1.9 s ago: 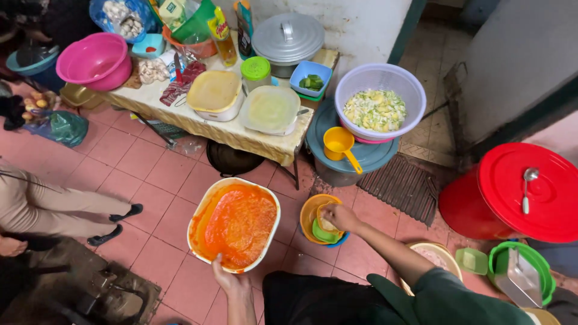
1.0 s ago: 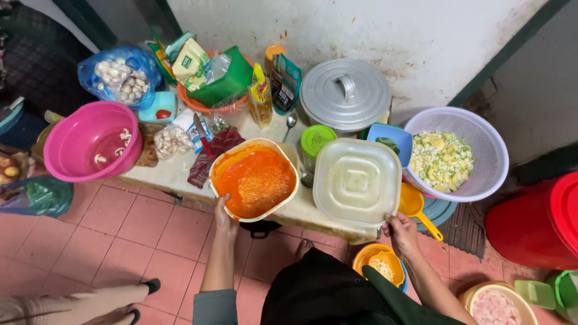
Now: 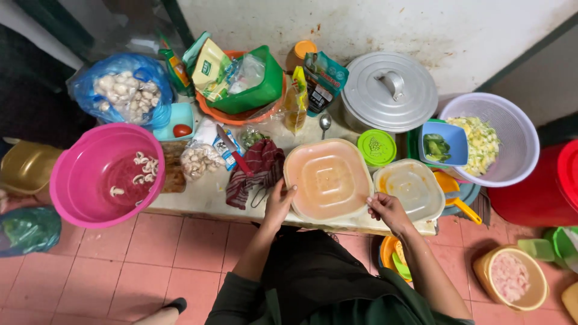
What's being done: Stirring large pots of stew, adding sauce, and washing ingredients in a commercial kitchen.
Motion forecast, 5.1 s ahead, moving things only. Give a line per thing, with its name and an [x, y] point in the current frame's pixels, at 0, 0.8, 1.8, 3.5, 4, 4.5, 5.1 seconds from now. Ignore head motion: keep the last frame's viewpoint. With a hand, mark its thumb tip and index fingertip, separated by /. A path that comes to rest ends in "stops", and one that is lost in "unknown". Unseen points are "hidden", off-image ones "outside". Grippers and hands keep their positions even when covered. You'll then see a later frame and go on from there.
blue square bowl: [444, 144] [444, 144] hidden hidden outside outside outside
bunch of green leaves: [436, 147] [436, 147] hidden hidden outside outside outside
left hand: [295, 187]/[290, 176] [328, 197]/[320, 185] [454, 304]/[466, 296] unknown
right hand: [368, 199]/[369, 207] [371, 222]/[370, 226] outside outside outside outside outside

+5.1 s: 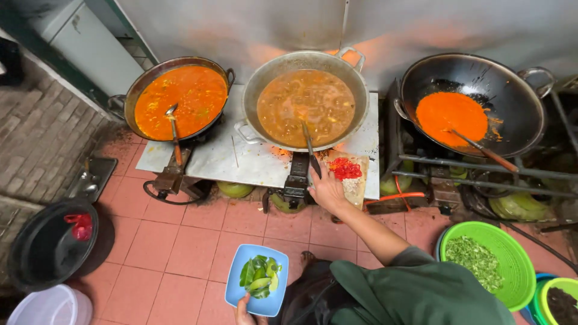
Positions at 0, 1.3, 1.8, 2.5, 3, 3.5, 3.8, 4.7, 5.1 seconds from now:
blue square bowl: [257, 279] [223, 189] [228, 187] [236, 183] [236, 183] [223, 180] [215, 186] [217, 178] [228, 182]
bunch of green leaves: [260, 275] [225, 186] [230, 183] [239, 180] [238, 179] [226, 177] [218, 183] [220, 177] [232, 181]
black-handled metal spatula: [310, 149] [354, 94] [331, 60] [344, 57] [345, 120] [297, 126] [282, 112] [348, 109] [353, 112]
left hand: [247, 295]/[245, 279] [207, 194]/[216, 187] unknown
right hand: [311, 191]/[313, 168] [363, 99]/[370, 99] [364, 72]/[359, 62] [351, 35]/[355, 39] [375, 92]/[369, 98] [322, 131]/[318, 129] [291, 127]/[292, 124] [357, 96]/[363, 99] [372, 112]/[376, 113]

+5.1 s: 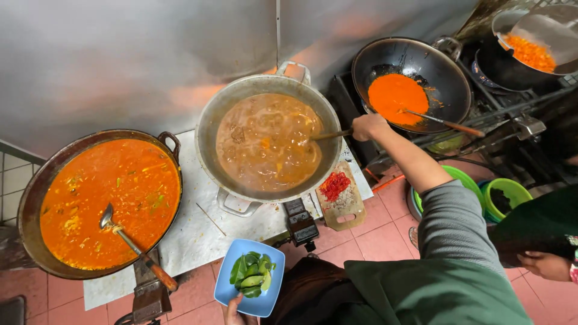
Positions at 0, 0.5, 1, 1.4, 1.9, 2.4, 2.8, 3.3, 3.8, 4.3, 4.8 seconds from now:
blue square bowl: [249, 277] [250, 272] [243, 287] [231, 294] [216, 313] [232, 294] [240, 280] [233, 292] [224, 303] [214, 317] [217, 311]
bunch of green leaves: [252, 274] [254, 268] [247, 282] [235, 291] [220, 308] [236, 289] [243, 277] [236, 287] [227, 297] [217, 313] [221, 306]
black-handled metal spatula: [331, 135] [301, 137] [294, 146] [287, 162] [324, 138] [316, 156] [296, 141] [282, 144] [276, 169] [280, 190] [273, 163]
left hand: [241, 294]/[231, 276] [236, 289]/[233, 275] [228, 307]/[229, 289] [213, 316]/[215, 296] outside/[203, 309] [218, 314]/[217, 292] [227, 302]/[223, 283] [220, 315]/[217, 296] outside/[211, 307] outside/[199, 316] outside/[203, 313]
right hand: [358, 134]/[358, 131] [323, 144]/[321, 141] [326, 165]/[317, 151] [340, 187]/[323, 172] [333, 132]/[338, 130] [339, 151]/[340, 148] [314, 151]/[315, 147] [318, 160]/[304, 149] [314, 185]/[302, 169] [301, 213]/[306, 203] [279, 185]/[285, 175]

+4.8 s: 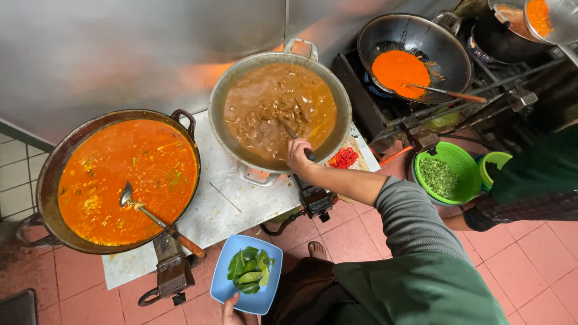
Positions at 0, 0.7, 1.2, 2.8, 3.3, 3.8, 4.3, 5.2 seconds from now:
blue square bowl: [247, 274] [278, 259] [275, 304] hidden hidden hidden outside outside
bunch of green leaves: [250, 269] [281, 255] [275, 302] hidden hidden hidden outside outside
black-handled metal spatula: [291, 133] [319, 117] [302, 147] [297, 160] stops
wooden-handled metal ladle: [161, 223] [161, 223] [161, 223] [160, 227] [115, 223] [144, 190] [159, 236] [111, 219]
left hand: [237, 296]/[233, 277] [269, 280]/[264, 266] outside/[262, 320] unknown
right hand: [300, 151]/[305, 141] [358, 134]/[356, 127] [328, 181]/[317, 171] [169, 236]/[179, 235] [133, 245]/[149, 247] [170, 217]/[177, 211] [163, 250]/[175, 249] [131, 245]/[144, 240]

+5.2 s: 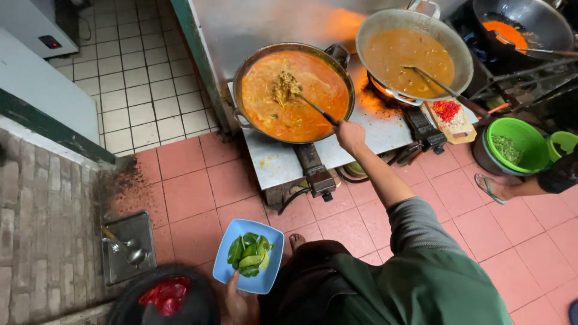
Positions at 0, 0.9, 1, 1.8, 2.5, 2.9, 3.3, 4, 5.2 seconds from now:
blue square bowl: [248, 255] outside outside outside outside outside outside outside outside
bunch of green leaves: [249, 254] outside outside outside outside outside outside outside outside
wooden-handled metal ladle: [316, 107] [291, 151] [287, 158] hidden hidden hidden hidden hidden hidden
left hand: [235, 274]/[242, 260] outside outside outside outside outside outside outside outside
right hand: [334, 127]/[339, 127] [324, 158]/[317, 147] [316, 166]/[309, 152] outside outside outside outside outside outside

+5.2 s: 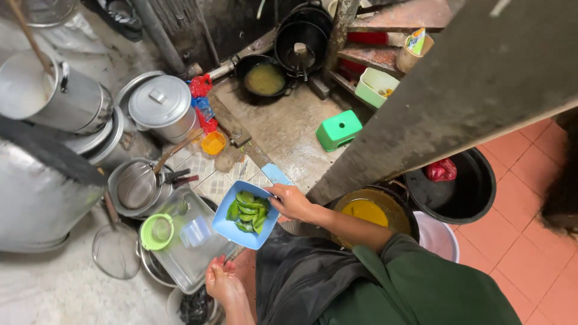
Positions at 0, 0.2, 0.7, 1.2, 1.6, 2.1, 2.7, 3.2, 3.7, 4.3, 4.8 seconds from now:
blue square bowl: [247, 214] [225, 162] [219, 85] [252, 76] [262, 64] [263, 58] [260, 68] [263, 60] [264, 60] [258, 59] [257, 54]
bunch of green leaves: [247, 212] [226, 161] [221, 85] [255, 74] [263, 64] [264, 57] [266, 63] [265, 59] [266, 67] [256, 43] [257, 53]
left hand: [215, 263]/[212, 259] [193, 214]/[213, 210] [213, 95]/[207, 93] [250, 78]/[249, 81] [260, 66]/[256, 68] [258, 60]/[253, 61] [255, 57]/[259, 59] [257, 56]/[251, 60] [255, 61]/[253, 63] [250, 61]/[251, 64] [249, 53]/[248, 58]
right hand: [270, 200]/[262, 191] [248, 153]/[240, 144] [238, 76]/[235, 69] outside outside [271, 55]/[270, 57] [273, 67]/[271, 69] [274, 57]/[273, 60] [261, 62]/[260, 62] [255, 46]/[252, 44] outside

